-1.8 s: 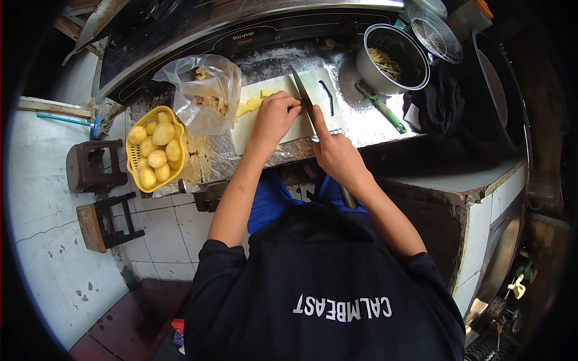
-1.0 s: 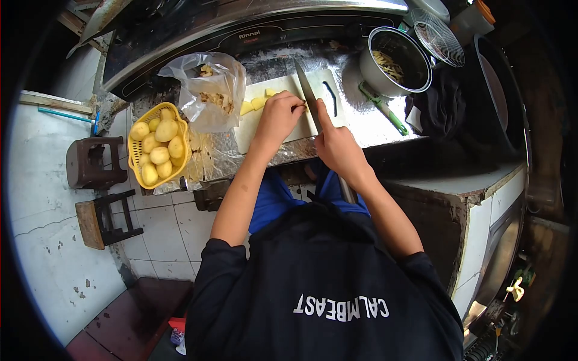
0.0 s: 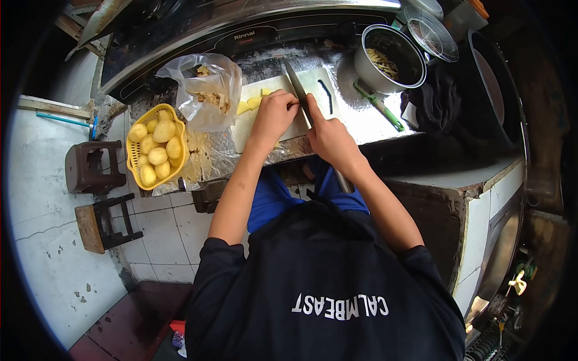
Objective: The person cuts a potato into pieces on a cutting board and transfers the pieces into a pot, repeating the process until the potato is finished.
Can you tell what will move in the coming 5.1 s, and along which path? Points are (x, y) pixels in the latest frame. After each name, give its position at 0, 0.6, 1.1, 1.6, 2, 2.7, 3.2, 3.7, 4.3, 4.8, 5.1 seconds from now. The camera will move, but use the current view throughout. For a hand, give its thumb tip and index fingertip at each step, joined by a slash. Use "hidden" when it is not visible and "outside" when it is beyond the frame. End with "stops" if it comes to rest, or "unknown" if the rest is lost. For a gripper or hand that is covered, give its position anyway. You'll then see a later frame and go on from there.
large kitchen knife: (299, 90) (382, 85) (419, 95) (426, 87) (431, 90) (444, 98) (372, 128) (368, 131) (355, 128) (355, 131) (355, 133)
potato piece cut into strips: (299, 103) (383, 78) (415, 79) (411, 56) (399, 45) hidden hidden hidden hidden hidden hidden
potato piece cut into strips: hidden (274, 139) (274, 139) (274, 139) (274, 139) (274, 139) (275, 141) (268, 126) (241, 131) (239, 127) (236, 129)
left hand: (296, 105)/(295, 101) (323, 93)/(320, 90) (406, 70)/(416, 69) (408, 54)/(409, 50) (403, 43)/(405, 41) (380, 34)/(381, 30) (276, 152)/(280, 134) (269, 136)/(264, 131) (242, 131)/(231, 138) (245, 132)/(240, 125) (246, 132)/(240, 129)
right hand: (312, 132)/(314, 94) (391, 136)/(392, 109) (417, 122)/(417, 100) (434, 124)/(431, 103) (440, 131)/(439, 109) (445, 147)/(450, 118) (385, 170)/(387, 139) (383, 174)/(383, 141) (372, 174)/(372, 143) stops

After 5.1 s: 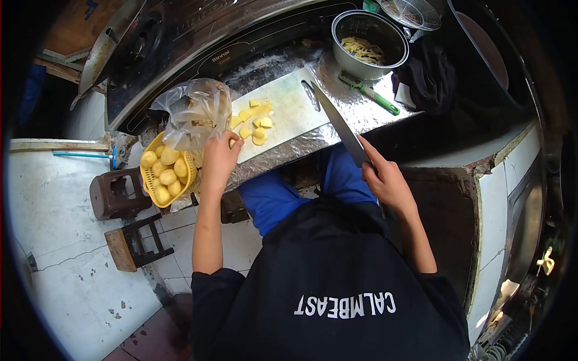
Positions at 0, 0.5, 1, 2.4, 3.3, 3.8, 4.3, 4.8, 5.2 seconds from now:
large kitchen knife: (340, 126) (341, 119) (301, 113) (295, 107) (291, 107) (290, 106) (284, 94) (281, 100) (286, 106)
potato piece cut into strips: (233, 142) (293, 112) (293, 110) (291, 113) stops
left hand: (240, 143)/(235, 141) (292, 111)/(295, 97) (293, 117)/(287, 106) (289, 114)/(287, 108) (288, 115)/(285, 111) stops
right hand: (366, 168)/(360, 138) (358, 166)/(357, 125) (323, 160)/(320, 119) (318, 154)/(312, 114) (316, 154)/(306, 115) (315, 152)/(305, 111) (309, 134)/(298, 96) (306, 141)/(296, 104) (312, 149)/(301, 109)

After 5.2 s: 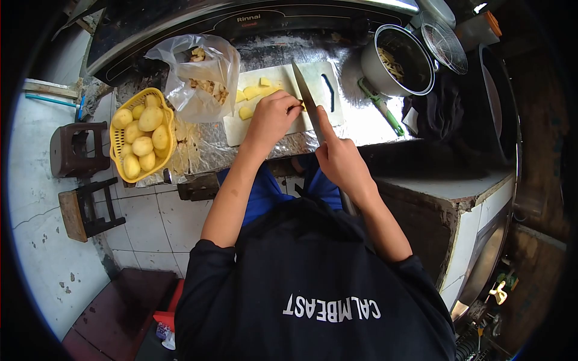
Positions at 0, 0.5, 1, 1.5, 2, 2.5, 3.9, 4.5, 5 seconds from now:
large kitchen knife: (307, 97) (323, 78) (377, 109) (380, 133) (378, 132) (356, 98) (351, 78) stops
potato piece cut into strips: (303, 106) (308, 103) (308, 104) (308, 104) (309, 103) (377, 52) (408, 47) (418, 45) (421, 48)
left hand: (299, 107)/(298, 102) (299, 108)/(298, 102) (302, 109)/(307, 98) (301, 109)/(303, 106) (306, 108)/(306, 102) (379, 59)/(372, 55) (417, 50)/(411, 49) (418, 48)/(414, 42) (418, 48)/(417, 44)
right hand: (321, 151)/(323, 106) (332, 131)/(338, 85) (380, 158)/(388, 118) (381, 166)/(391, 129) (377, 170)/(386, 134) (361, 137)/(369, 108) (358, 115)/(361, 103) stops

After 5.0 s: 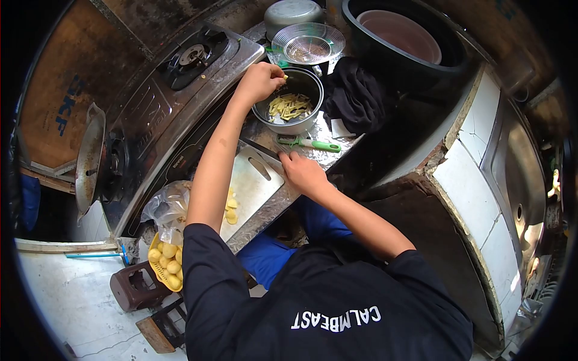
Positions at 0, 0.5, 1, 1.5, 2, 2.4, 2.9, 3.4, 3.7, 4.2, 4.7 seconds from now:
large kitchen knife: (263, 149) (262, 148) (264, 149) (264, 149) (264, 149) (258, 146) (257, 144) (258, 146) (254, 152) (252, 174) (246, 185)
potato piece cut into strips: hidden hidden hidden hidden hidden (227, 206) (224, 209) (233, 196) (238, 188) stops
left hand: (281, 81)/(280, 76) (282, 81)/(279, 77) (283, 80)/(285, 77) (289, 74)/(289, 74) (280, 84)/(286, 72) (205, 145)/(208, 134) (232, 210)/(224, 198) (237, 187)/(235, 183) (246, 190)/(242, 183) (243, 185)/(242, 177) (241, 184)/(239, 182)
right hand: (288, 168)/(284, 157) (288, 168)/(285, 159) (287, 167)/(286, 159) (288, 168)/(287, 160) (287, 167)/(286, 158) (282, 168)/(283, 157) (282, 167)/(283, 156) (283, 167)/(283, 156) (287, 185)/(274, 155) (281, 198)/(267, 171) (278, 215)/(262, 185)

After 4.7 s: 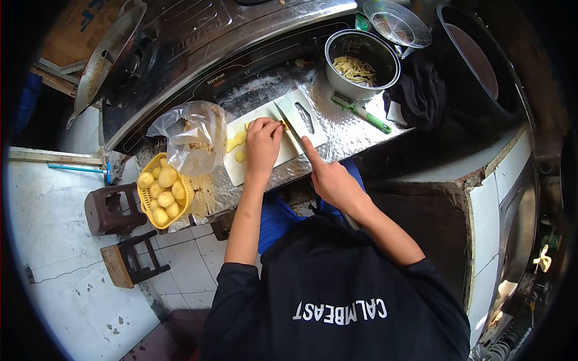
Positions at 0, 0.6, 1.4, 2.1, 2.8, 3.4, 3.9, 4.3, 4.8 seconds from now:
large kitchen knife: (292, 129) (289, 124) (280, 117) (275, 117) (278, 115) (319, 120) (401, 79) (430, 82) (425, 76)
potato piece cut into strips: (284, 125) (282, 123) (278, 126) (274, 128) (276, 126) (286, 126) (366, 51) stops
left hand: (281, 127)/(279, 124) (281, 127)/(279, 123) (278, 128)/(276, 124) (276, 129)/(274, 124) (277, 129)/(275, 124) (283, 131)/(282, 125) (358, 50)/(354, 46) (360, 56)/(359, 51) (360, 54)/(358, 49)
right hand: (315, 174)/(310, 136) (314, 167)/(306, 130) (305, 157)/(296, 122) (299, 156)/(292, 121) (302, 153)/(294, 118) (341, 161)/(331, 138) (411, 131)/(409, 105) (434, 132)/(436, 107) (434, 126)/(434, 100)

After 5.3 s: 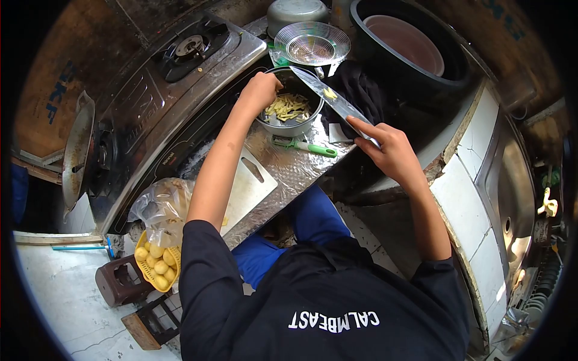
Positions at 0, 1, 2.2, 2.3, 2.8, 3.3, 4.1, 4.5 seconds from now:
large kitchen knife: (332, 97) (336, 94) (271, 188) (272, 189) (283, 187) (257, 192) (242, 190) (237, 189)
yellow potato slice: hidden hidden (219, 215) (219, 216) (225, 200) (235, 185) stops
left hand: (270, 94)/(282, 85) (277, 91)/(285, 84) (221, 220)/(210, 210) (224, 219)/(213, 211) (230, 205)/(226, 198) (234, 191)/(229, 183) stops
right hand: (359, 142)/(349, 118) (361, 133)/(352, 113) (305, 219)/(288, 189) (305, 220)/(289, 190) (313, 218)/(298, 188) (291, 223)/(273, 193) (277, 214)/(254, 188) (272, 214)/(250, 188)

